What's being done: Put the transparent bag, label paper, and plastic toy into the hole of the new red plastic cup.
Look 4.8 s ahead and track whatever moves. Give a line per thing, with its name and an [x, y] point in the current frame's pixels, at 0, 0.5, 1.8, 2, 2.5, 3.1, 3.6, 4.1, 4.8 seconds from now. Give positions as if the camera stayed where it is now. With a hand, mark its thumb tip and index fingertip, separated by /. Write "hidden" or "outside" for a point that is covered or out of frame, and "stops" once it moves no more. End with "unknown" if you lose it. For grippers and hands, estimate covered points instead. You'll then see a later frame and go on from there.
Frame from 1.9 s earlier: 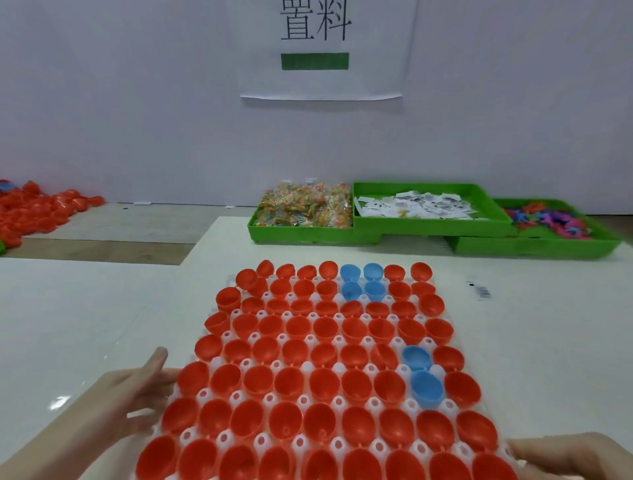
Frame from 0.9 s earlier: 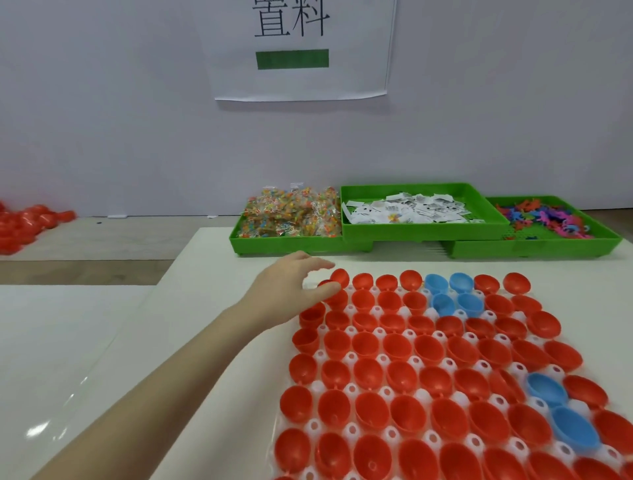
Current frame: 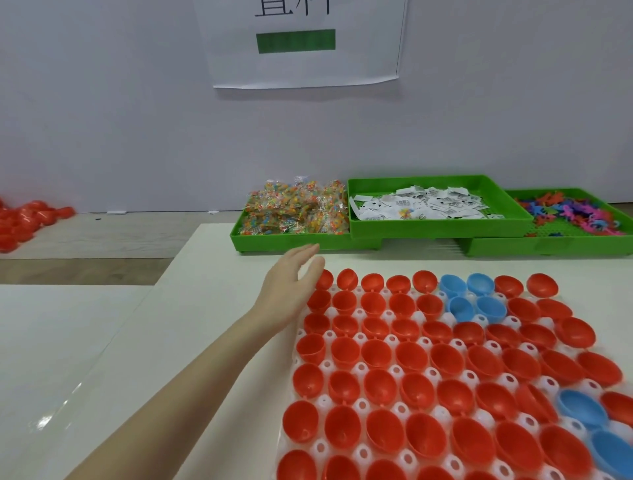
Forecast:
small transparent bag of colorful bits: hidden hidden [273, 198] [281, 214] [320, 234] [314, 227] [314, 229] [330, 266] [325, 281]
white label paper: hidden hidden hidden [465, 215] [411, 189] [317, 220] [316, 225] [332, 264] [330, 275]
dark blue plastic toy: hidden hidden hidden hidden [446, 171] [342, 197] [314, 215] [327, 259] [325, 281]

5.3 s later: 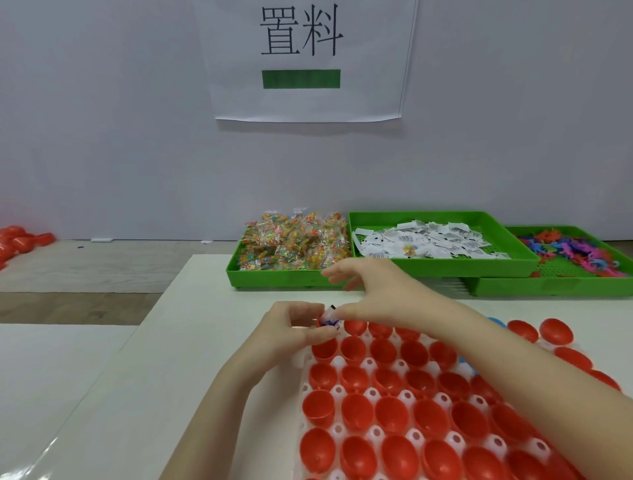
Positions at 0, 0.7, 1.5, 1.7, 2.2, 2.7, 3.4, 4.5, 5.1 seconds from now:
small transparent bag of colorful bits: hidden hidden [305, 249] [300, 242] [299, 244] [301, 238] [320, 248] [367, 267] [357, 260]
white label paper: hidden hidden hidden hidden hidden hidden [444, 240] [369, 263] [364, 259]
red plastic toy: hidden hidden hidden hidden hidden [568, 249] hidden hidden [412, 249]
left hand: [336, 328]/[333, 305] [336, 250]/[316, 246] [316, 244]/[311, 250] [310, 247]/[292, 234] [307, 242]/[295, 237] [308, 238]/[294, 227] [328, 246]/[334, 233] [371, 259]/[393, 255] [372, 256]/[376, 238]
right hand: [326, 311]/[310, 272] [539, 268]/[568, 246] [575, 273]/[587, 260] [574, 269]/[589, 260] [596, 245]/[587, 232] [565, 244]/[572, 246] [440, 235]/[444, 248] [367, 262]/[361, 253] [406, 231]/[388, 174]

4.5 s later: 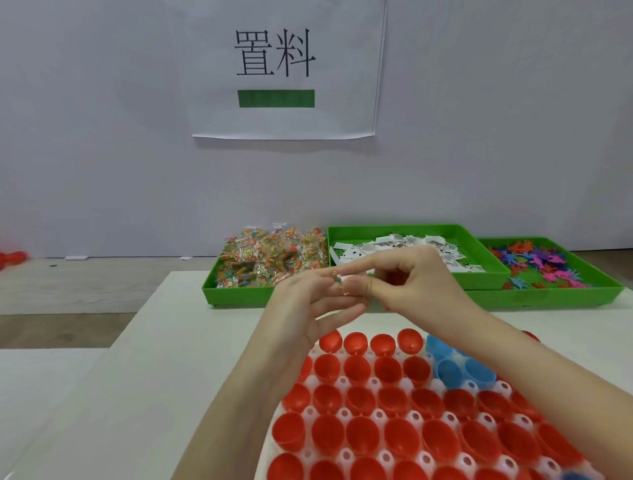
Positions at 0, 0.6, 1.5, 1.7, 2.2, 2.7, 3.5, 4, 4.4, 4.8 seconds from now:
small transparent bag of colorful bits: [339, 284] [328, 277] [319, 292] [329, 321] [328, 325] [325, 334] [324, 340] [331, 340] stops
white label paper: [341, 280] [336, 276] [325, 290] [331, 317] [331, 319] [326, 329] [327, 336] [336, 336] stops
red plastic toy: hidden [380, 266] [326, 294] [334, 315] [333, 315] [333, 329] [325, 341] stops
left hand: [341, 276]/[362, 272] [341, 273]/[344, 256] [323, 292]/[318, 256] [329, 317]/[315, 287] [344, 339]/[338, 306] [340, 360]/[335, 304] [343, 355]/[339, 307] [278, 265]/[275, 254] [264, 269]/[252, 269] [283, 264]/[255, 276]
right hand: [336, 280]/[329, 271] [374, 249]/[354, 193] [320, 293]/[308, 274] [329, 322]/[321, 317] [326, 321]/[320, 310] [327, 336]/[321, 321] [325, 348]/[321, 318] [487, 222]/[487, 225] [511, 285]/[533, 272] [533, 263]/[543, 254]

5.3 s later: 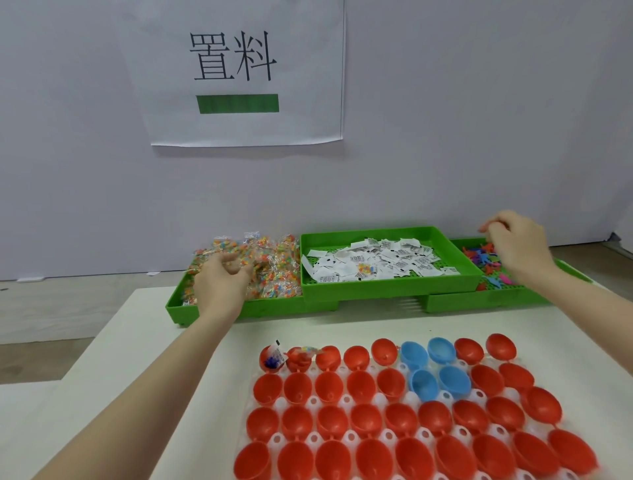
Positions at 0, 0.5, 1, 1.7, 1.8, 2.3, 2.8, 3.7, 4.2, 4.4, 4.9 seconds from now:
small transparent bag of colorful bits: [244, 264] [295, 250] [292, 273] [298, 285] [299, 286] [329, 301] [302, 304] [319, 314] [325, 345] stops
white label paper: hidden hidden hidden [409, 242] [409, 244] [335, 293] [308, 292] [321, 319] [323, 336] [324, 336] [328, 340]
red plastic toy: hidden hidden [427, 246] [445, 237] [448, 235] [385, 264] [322, 280] [320, 299] [334, 335] [336, 327] [331, 337]
left hand: [250, 259]/[232, 250] [309, 248]/[304, 237] [306, 271]/[299, 258] [311, 286]/[302, 271] [313, 288]/[304, 274] [335, 281]/[350, 294] [309, 297]/[312, 288] [320, 315]/[331, 309] [347, 365]/[330, 326] [346, 369]/[330, 323] [336, 350]/[337, 327]
right hand: [491, 222]/[474, 228] [388, 273]/[395, 270] [410, 235]/[424, 245] [407, 239]/[414, 244] [409, 236]/[415, 239] [328, 283]/[339, 293] [312, 267]/[299, 278] [314, 307]/[305, 296] [325, 336]/[317, 332] [327, 340]/[315, 331] [326, 347]/[318, 335]

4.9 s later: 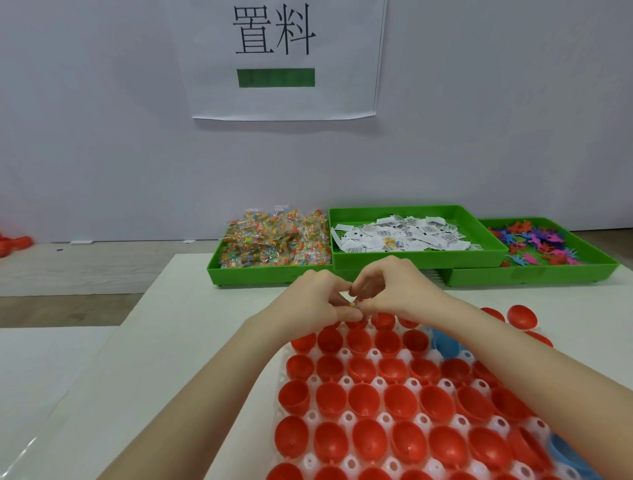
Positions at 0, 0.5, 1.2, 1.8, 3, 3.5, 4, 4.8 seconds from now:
red plastic toy: [359, 301] [356, 308] [356, 309] [354, 307] [352, 314] stops
left hand: [364, 311]/[364, 292] [338, 300]/[337, 306] [347, 296]/[333, 310] [345, 307]/[341, 298] [364, 326]/[352, 296] [277, 227]/[279, 236] [264, 254]/[263, 249] [229, 257]/[232, 251]
right hand: [355, 309]/[348, 298] [350, 314]/[347, 299] [355, 311]/[347, 298] [352, 310]/[342, 296] [340, 298]/[343, 274] [532, 190]/[525, 200] [514, 262]/[521, 262] [448, 245]/[475, 236]

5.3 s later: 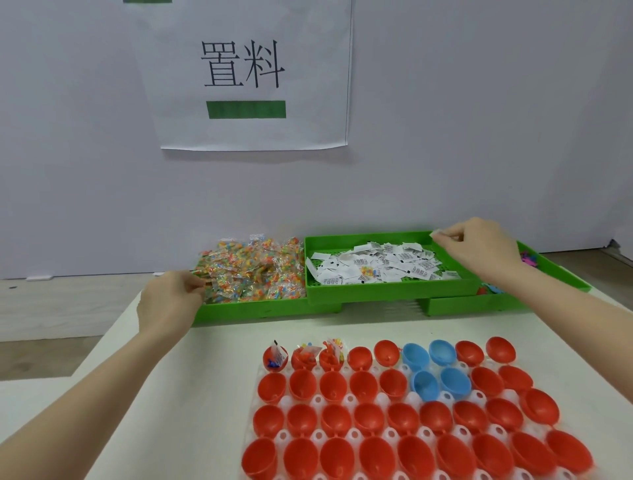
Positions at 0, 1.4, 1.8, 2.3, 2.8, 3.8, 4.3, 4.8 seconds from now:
small transparent bag of colorful bits: [203, 285] [378, 333] [372, 319] [358, 314] [364, 313] [372, 316] [365, 323] [365, 301]
white label paper: [437, 236] [381, 322] [381, 318] [363, 309] [368, 309] [376, 311] [366, 318] [369, 291]
red plastic toy: hidden hidden hidden [436, 303] [437, 309] [391, 312] [380, 310] [365, 300]
left hand: [197, 286]/[201, 282] [375, 319]/[386, 313] [379, 295]/[406, 309] [364, 305]/[374, 305] [363, 301]/[371, 292] [374, 313]/[381, 309] [360, 307]/[394, 322] [359, 294]/[375, 294]
right hand: [430, 228]/[432, 244] [390, 321]/[347, 315] [382, 326]/[341, 315] [384, 288]/[368, 245] [394, 330]/[401, 225] [357, 362]/[373, 275] [354, 320]/[334, 282] [327, 331]/[341, 231]

